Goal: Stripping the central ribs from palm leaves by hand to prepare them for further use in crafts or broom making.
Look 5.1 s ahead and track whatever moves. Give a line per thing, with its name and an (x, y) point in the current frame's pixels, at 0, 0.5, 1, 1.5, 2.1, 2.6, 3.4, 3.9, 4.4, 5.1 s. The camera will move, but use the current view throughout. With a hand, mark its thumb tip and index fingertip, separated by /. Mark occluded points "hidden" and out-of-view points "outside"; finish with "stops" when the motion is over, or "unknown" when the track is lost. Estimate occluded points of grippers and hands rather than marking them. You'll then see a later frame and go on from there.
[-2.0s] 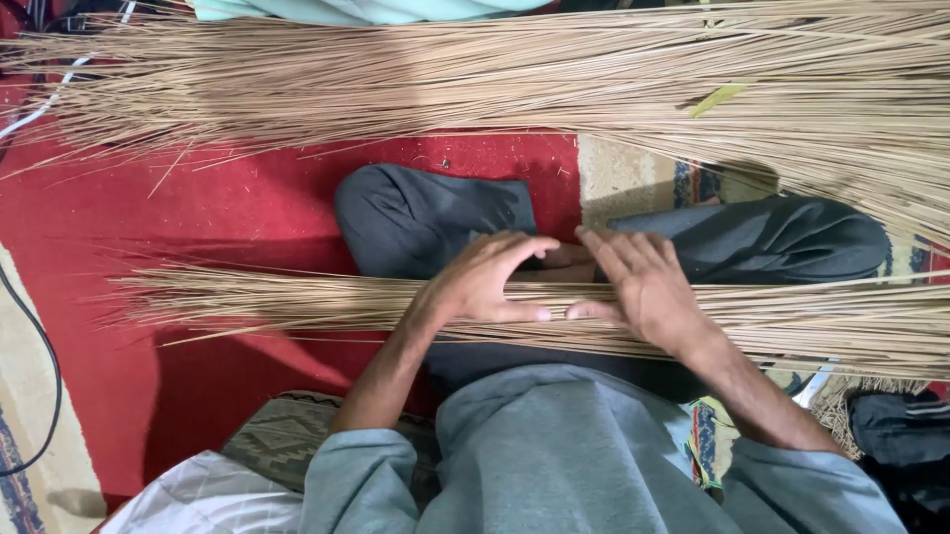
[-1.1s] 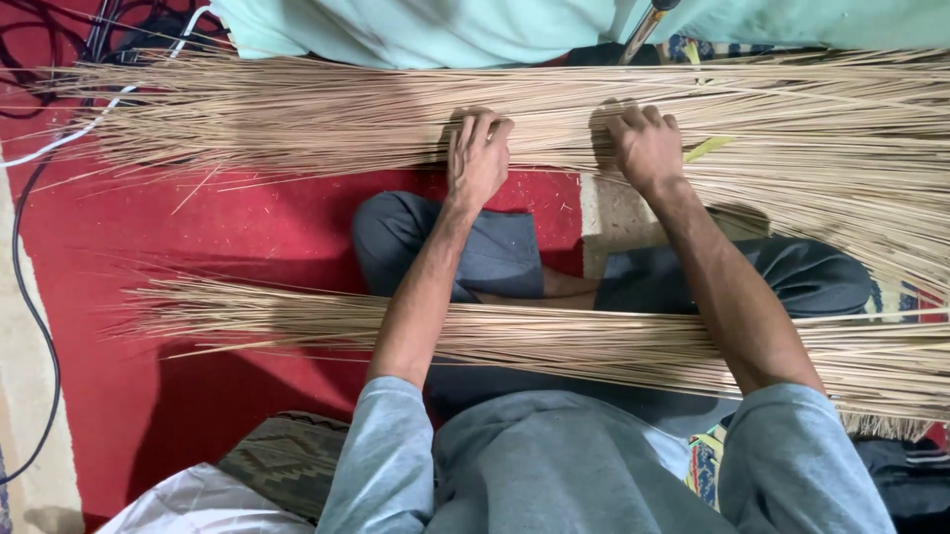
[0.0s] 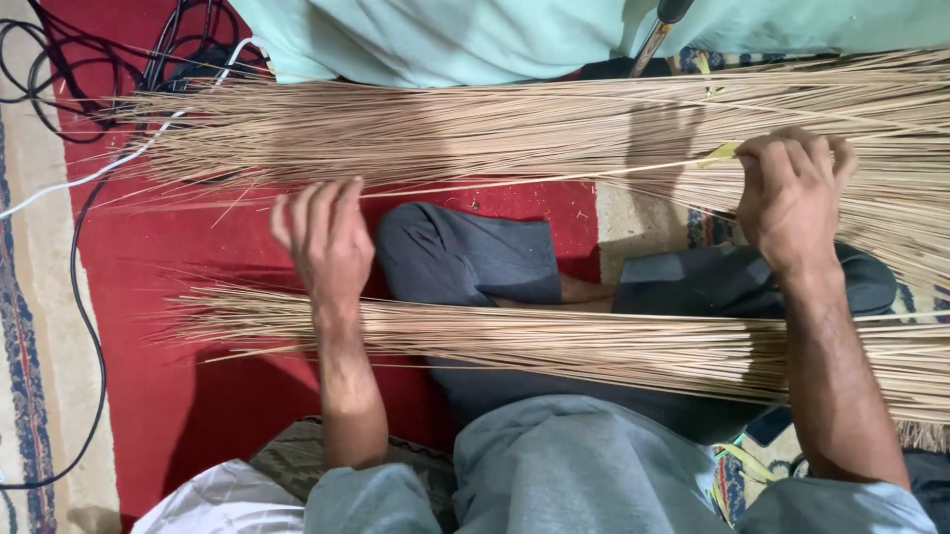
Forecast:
thin dried palm leaf rib: (542, 178) (530, 224) (538, 246) (542, 256) (539, 257) (551, 271) (552, 273) (556, 254) (532, 266) (491, 274)
left hand: (351, 196)/(356, 181) (232, 251)/(245, 234) (232, 283)/(246, 268) (401, 275)/(401, 266) (289, 295)/(287, 278) (449, 277)/(456, 269) (510, 273)/(513, 270) (446, 268)/(453, 264) (552, 265)/(552, 257) (520, 278)/(515, 263)
right hand: (747, 152)/(745, 152) (650, 241)/(666, 186) (451, 268)/(431, 252) (415, 278)/(415, 279) (503, 264)/(499, 258) (490, 280)/(487, 276) (535, 278)/(522, 272) (610, 251)/(607, 248) (564, 268)/(558, 262) (593, 272)/(589, 269)

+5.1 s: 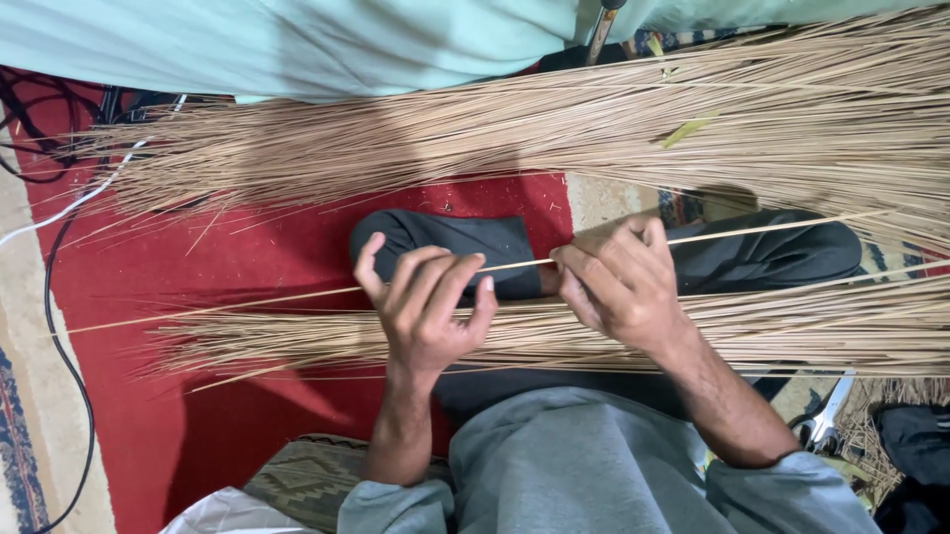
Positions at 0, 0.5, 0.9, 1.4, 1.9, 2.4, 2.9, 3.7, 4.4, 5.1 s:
thin dried palm leaf rib: (460, 273) (389, 287) (345, 284) (286, 301) (246, 300) (255, 307) (252, 290) (261, 289) (292, 311) (372, 303)
left hand: (489, 274)/(484, 260) (482, 271)/(480, 269) (491, 271)/(486, 256) (498, 269)/(497, 266) (541, 264)/(538, 261) (491, 265)/(488, 263) (541, 270)/(536, 254) (521, 269)/(510, 262) (537, 272)/(531, 274) (527, 275)/(519, 279)
right hand: (563, 261)/(560, 258) (559, 263)/(555, 252) (575, 256)/(568, 253) (567, 256)/(562, 247) (551, 268)/(543, 263) (590, 254)/(589, 247) (572, 257)/(575, 251) (595, 256)/(593, 251) (561, 273)/(554, 268) (556, 274)/(551, 269)

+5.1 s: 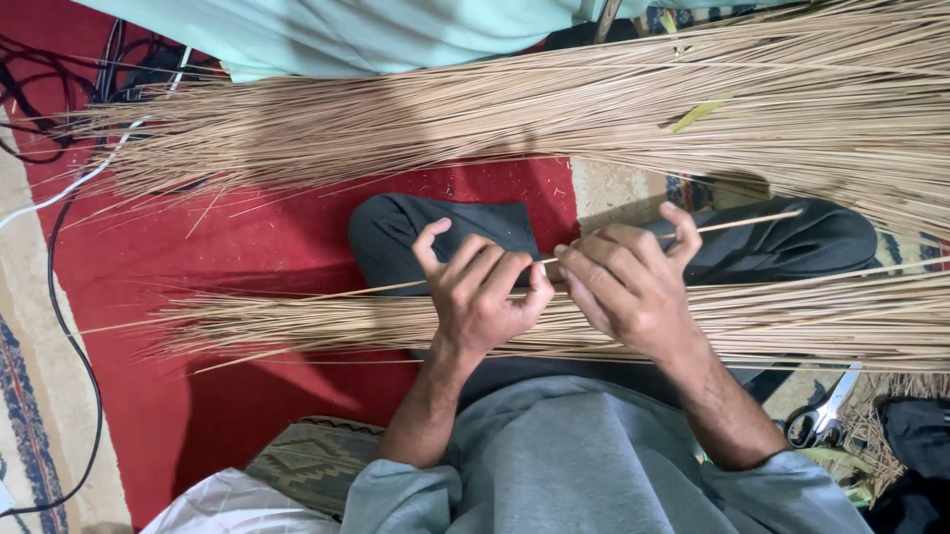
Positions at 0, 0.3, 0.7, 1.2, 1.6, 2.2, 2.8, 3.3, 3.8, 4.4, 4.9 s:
thin dried palm leaf rib: (378, 289) (418, 272) (453, 267) (505, 261) (527, 252) (521, 247) (509, 259) (511, 247) (521, 260) (508, 255) (515, 255)
left hand: (536, 264)/(528, 268) (543, 266)/(533, 258) (513, 259)/(506, 263) (540, 264)/(530, 259) (521, 253)/(514, 258) (509, 251)/(500, 252) (554, 258)/(545, 262) (459, 253)/(456, 259) (512, 260)/(509, 261) (463, 255)/(464, 258) (454, 252)/(453, 255)
right hand: (566, 263)/(561, 258) (574, 256)/(573, 252) (601, 240)/(604, 234) (570, 256)/(569, 249) (598, 241)/(602, 234) (618, 237)/(619, 235) (574, 261)/(571, 261) (629, 233)/(630, 232) (553, 261)/(548, 258) (551, 259)/(550, 254) (536, 261)/(536, 254)

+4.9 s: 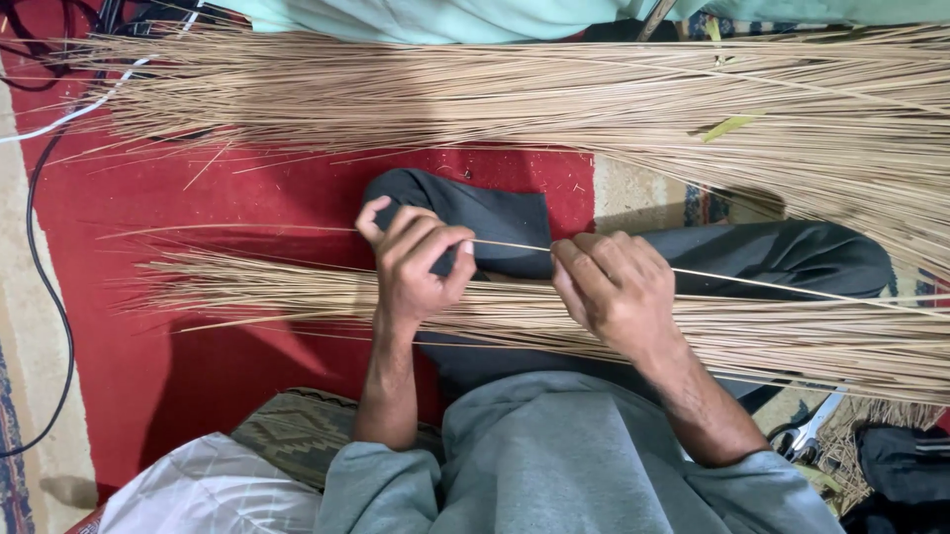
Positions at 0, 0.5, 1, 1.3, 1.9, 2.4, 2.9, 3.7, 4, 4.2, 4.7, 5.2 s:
thin dried palm leaf rib: (534, 248) (537, 252) (535, 260) (517, 262) (504, 251) (515, 263) (534, 283) hidden hidden hidden hidden hidden
left hand: (471, 239)/(469, 243) (437, 238)/(441, 246) (383, 231)/(393, 227) (298, 228)/(309, 226) (228, 240)/(233, 238) (212, 258)/(218, 257) (222, 273)/(224, 269) (242, 283)/(240, 271) (239, 234)/(232, 228) (363, 162)/(360, 150) (509, 148)/(507, 140) (498, 136)/(500, 125)
right hand: (556, 256)/(556, 249) (527, 255)/(529, 250) (479, 257)/(478, 255) (478, 260)/(479, 258) (627, 267)/(623, 257) (705, 286)/(705, 278) (750, 312)/(747, 295) (740, 321)/(737, 300) (742, 306)/(744, 286) (714, 235)/(710, 216) (621, 118)/(618, 109) (635, 113)/(638, 113)

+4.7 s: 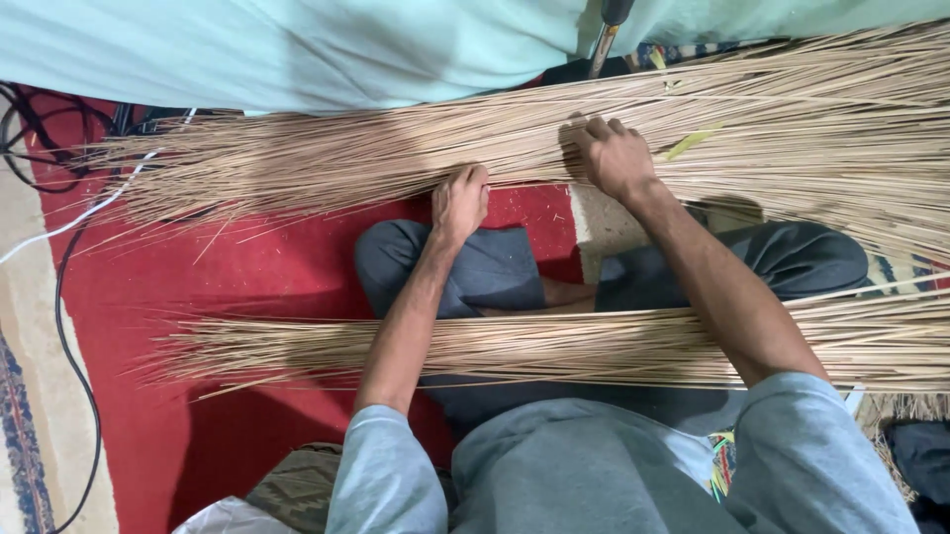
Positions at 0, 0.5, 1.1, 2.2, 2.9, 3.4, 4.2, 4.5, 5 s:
thin dried palm leaf rib: hidden hidden hidden (493, 277) (505, 280) (469, 276) (431, 282) (441, 297) (407, 281)
left hand: (486, 189)/(482, 183) (474, 179)/(474, 170) (476, 176)/(475, 168) (240, 303)/(258, 298) (407, 298)/(413, 291) (291, 307)/(285, 295) (332, 293)/(336, 286) (479, 304)/(479, 286) (386, 287)/(383, 283)
right hand: (587, 153)/(583, 145) (599, 147)/(602, 146) (610, 128)/(611, 124) (529, 283)/(527, 257) (438, 300)/(431, 292) (521, 276)/(515, 266) (530, 273)/(525, 265) (494, 295)/(487, 287) (570, 263)/(567, 257)

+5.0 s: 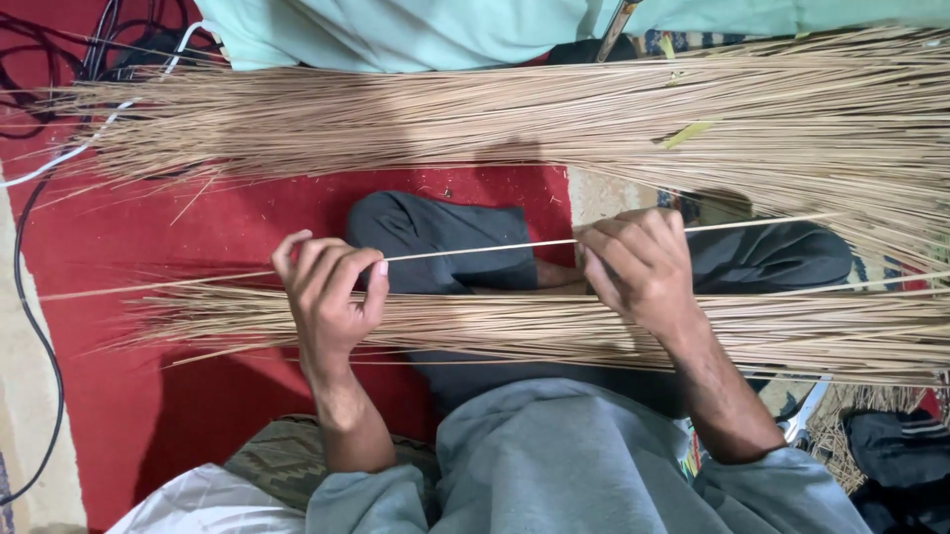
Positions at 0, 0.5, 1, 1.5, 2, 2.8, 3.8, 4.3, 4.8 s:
thin dried palm leaf rib: (408, 257) (391, 276) (294, 271) (235, 293) (272, 282) (423, 266) (508, 258) stops
left hand: (385, 262)/(381, 258) (511, 268)/(516, 260) (434, 272)/(429, 264) (496, 280)/(490, 275) (434, 278)/(428, 272) (460, 263)/(454, 260) (479, 259)/(477, 256) (455, 263)/(452, 263) (463, 261)/(462, 259)
right hand: (581, 243)/(577, 236) (529, 268)/(523, 261) (578, 270)/(570, 263) (549, 276)/(541, 267) (646, 260)/(631, 257) (620, 263)/(614, 251) (635, 261)/(630, 257) (695, 259)/(697, 249) (637, 268)/(637, 269)

